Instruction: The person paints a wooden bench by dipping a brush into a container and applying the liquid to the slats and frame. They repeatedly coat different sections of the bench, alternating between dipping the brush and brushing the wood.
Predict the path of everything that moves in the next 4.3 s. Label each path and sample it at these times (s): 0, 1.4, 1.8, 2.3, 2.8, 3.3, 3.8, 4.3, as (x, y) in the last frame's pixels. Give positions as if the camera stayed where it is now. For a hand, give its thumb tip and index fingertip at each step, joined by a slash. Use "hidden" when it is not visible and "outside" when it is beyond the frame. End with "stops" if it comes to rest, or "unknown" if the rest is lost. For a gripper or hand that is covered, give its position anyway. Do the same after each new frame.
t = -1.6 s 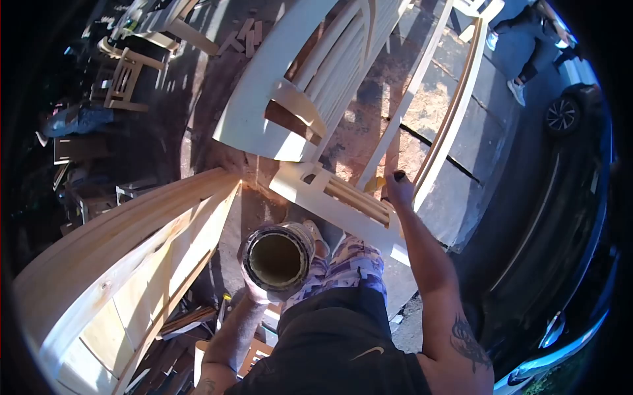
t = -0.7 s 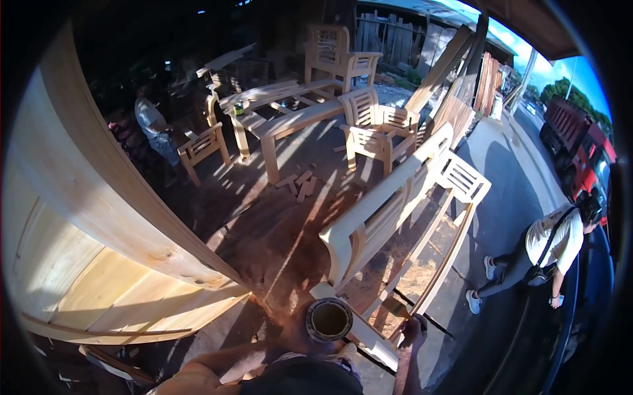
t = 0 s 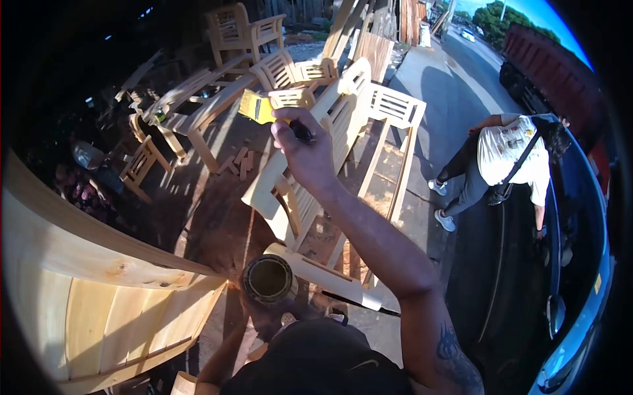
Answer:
open round varnish can: (268, 279) (343, 291) (335, 291) (339, 293) (337, 291) (335, 287) (332, 287) (328, 283)
yellow paintbrush with black tip: (271, 113) (356, 289) (367, 275) (348, 289) (360, 282) (371, 271) (372, 264) (358, 281)
left hand: (294, 302)/(262, 263) (358, 308)/(330, 275) (349, 306)/(318, 276) (355, 310)/(324, 276) (357, 305)/(329, 275) (351, 301)/(319, 271) (347, 300)/(314, 272) (343, 301)/(307, 269)
right hand: (276, 126)/(277, 118) (354, 296)/(357, 282) (373, 271)/(376, 263) (340, 298)/(341, 285) (359, 285)/(364, 272) (380, 266)/(382, 257) (383, 260)/(385, 252) (392, 278)/(375, 279)

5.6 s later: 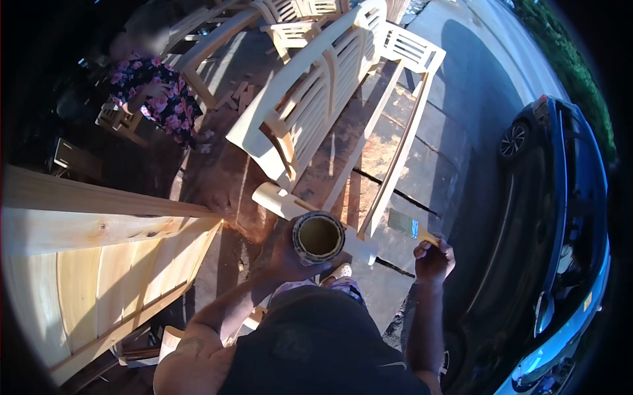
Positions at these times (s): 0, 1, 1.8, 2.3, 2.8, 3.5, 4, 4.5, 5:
open round varnish can: (318, 237) (471, 245) (461, 154) (416, 134) (409, 125) (368, 149) (359, 149) (357, 149) (366, 136)
yellow paintbrush with black tip: (420, 232) (506, 239) (472, 131) (417, 98) (366, 92) (312, 94) (296, 100) (308, 88) (323, 74)
left hand: (330, 265)/(308, 218) (470, 269)/(463, 229) (472, 174)/(448, 143) (431, 142)/(396, 134) (426, 126)/(394, 127) (390, 148)/(348, 153) (379, 149)/(340, 152) (380, 148)/(339, 150) (388, 136)/(349, 136)
right hand: (444, 241)/(437, 234) (519, 248)/(515, 244) (489, 136)/(484, 134) (427, 96)/(425, 98) (376, 91)/(371, 88) (321, 94)/(318, 91) (301, 96)/(301, 94) (314, 86)/(313, 84) (332, 83)/(329, 76)

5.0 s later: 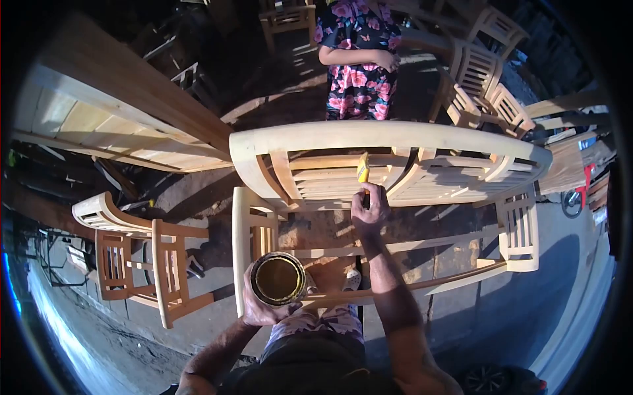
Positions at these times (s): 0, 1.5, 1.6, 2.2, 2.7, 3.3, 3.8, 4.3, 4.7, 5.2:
open round varnish can: (278, 279) (299, 278) (299, 278) (319, 276) (323, 274) (331, 268) (336, 269) (332, 267) (337, 265) (329, 257)
yellow paintbrush with black tip: (364, 174) (385, 171) (404, 174) (405, 177) (417, 156) (432, 193) (348, 272) (382, 271) (405, 266) (403, 238)
left hand: (297, 304)/(263, 262) (317, 308)/(289, 263) (321, 310)/(291, 261) (339, 305)/(316, 257) (335, 295)/(316, 254) (342, 297)/(317, 247) (338, 288)/(322, 245) (332, 289)/(312, 243) (339, 290)/(316, 241) (345, 282)/(318, 238)
right hand: (360, 191)/(363, 184) (392, 180)/(392, 179) (406, 182)/(407, 181) (407, 193)/(408, 189) (428, 153)/(424, 154) (440, 206)/(439, 202) (352, 282)/(352, 273) (401, 267)/(401, 261) (430, 259)/(428, 256) (423, 248)/(418, 243)

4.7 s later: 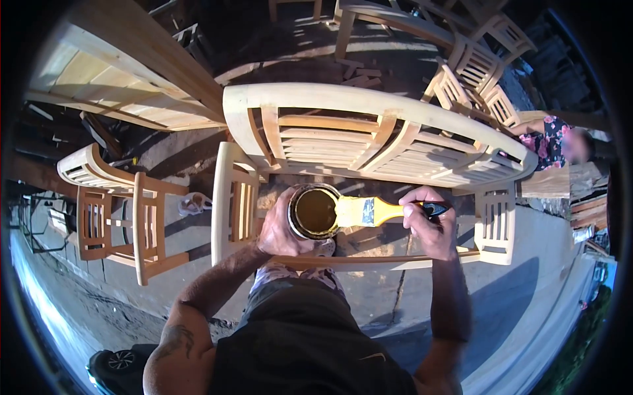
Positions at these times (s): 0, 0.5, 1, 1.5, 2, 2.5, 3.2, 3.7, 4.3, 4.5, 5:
open round varnish can: (315, 211) (308, 207) (295, 214) (308, 210) (312, 208) (317, 209) (318, 211) (327, 210) stops
yellow paintbrush with black tip: (382, 211) (380, 202) (357, 184) (355, 187) (357, 181) (359, 172) (359, 185) (377, 163) (364, 173) (362, 181) (396, 136)
left hand: (316, 239)/(298, 185) (322, 233)/(300, 187) (303, 239)/(303, 217) (315, 231)/(318, 211) (318, 231)/(319, 207) (323, 231)/(324, 204) (322, 241)/(324, 210) (333, 238)/(335, 200) (331, 239)/(333, 205) (338, 236)/(335, 208) (337, 237)/(336, 210)
right hand: (406, 207)/(404, 205) (399, 214)/(394, 209) (360, 193)/(360, 192) (358, 194)/(357, 194) (359, 188)/(358, 188) (361, 178)/(360, 178) (361, 192)/(362, 192) (379, 172)/(380, 171) (367, 183)/(368, 182) (364, 185)/(365, 185) (398, 149)/(398, 146)

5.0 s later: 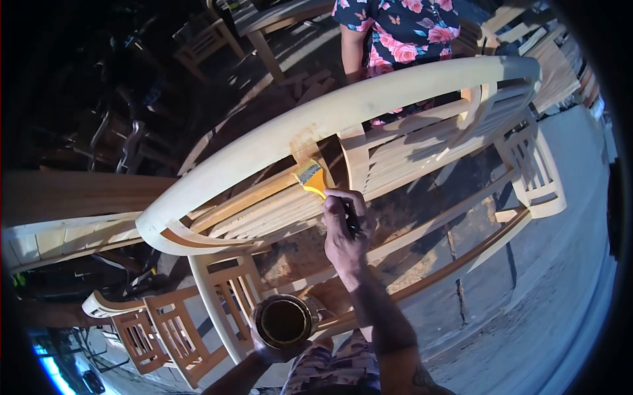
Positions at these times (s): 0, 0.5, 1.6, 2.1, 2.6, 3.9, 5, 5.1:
open round varnish can: (285, 321) (287, 322) (307, 318) (302, 325) (301, 323) (286, 358) (255, 369) (257, 363)
yellow paintbrush with black tip: (315, 182) (348, 215) (373, 208) (366, 149) (360, 178) (277, 382) outside outside
left hand: (309, 344)/(297, 312) (309, 345)/(299, 308) (329, 339)/(312, 303) (328, 343)/(297, 307) (325, 344)/(294, 304) (308, 370)/(252, 336) (273, 383)/(220, 349) (277, 378)/(221, 343)
right hand: (329, 200)/(327, 195) (360, 229)/(358, 225) (382, 212)/(381, 212) (383, 168)/(380, 162) (373, 174)/(372, 179) (273, 386)/(269, 380) outside outside

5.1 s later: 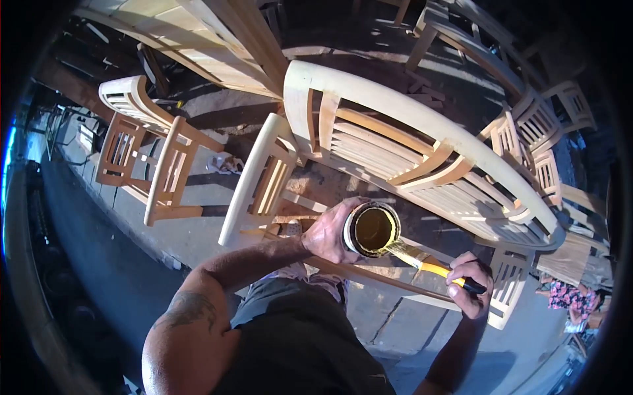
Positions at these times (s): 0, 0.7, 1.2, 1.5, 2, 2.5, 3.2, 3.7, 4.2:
open round varnish can: (371, 229) (348, 211) (366, 212) (367, 212) (368, 215) (372, 223) (376, 225) (357, 220) (379, 228)
yellow paintbrush with black tip: (428, 267) (407, 217) (414, 205) (409, 198) (414, 201) (441, 201) (407, 200) (435, 198) (409, 197)
left hand: (362, 250)/(363, 200) (348, 237)/(355, 208) (364, 237)/(373, 206) (366, 235)/(372, 203) (365, 238)/(375, 207) (368, 245)/(379, 213) (370, 250)/(383, 216) (347, 246)/(366, 216) (375, 251)/(386, 215)
right hand: (452, 286)/(453, 274) (409, 230)/(407, 227) (413, 216)/(412, 215) (410, 204)/(408, 204) (413, 213)/(411, 212) (439, 214)/(438, 212) (406, 205)/(405, 206) (431, 214)/(429, 210) (409, 201)/(407, 201)

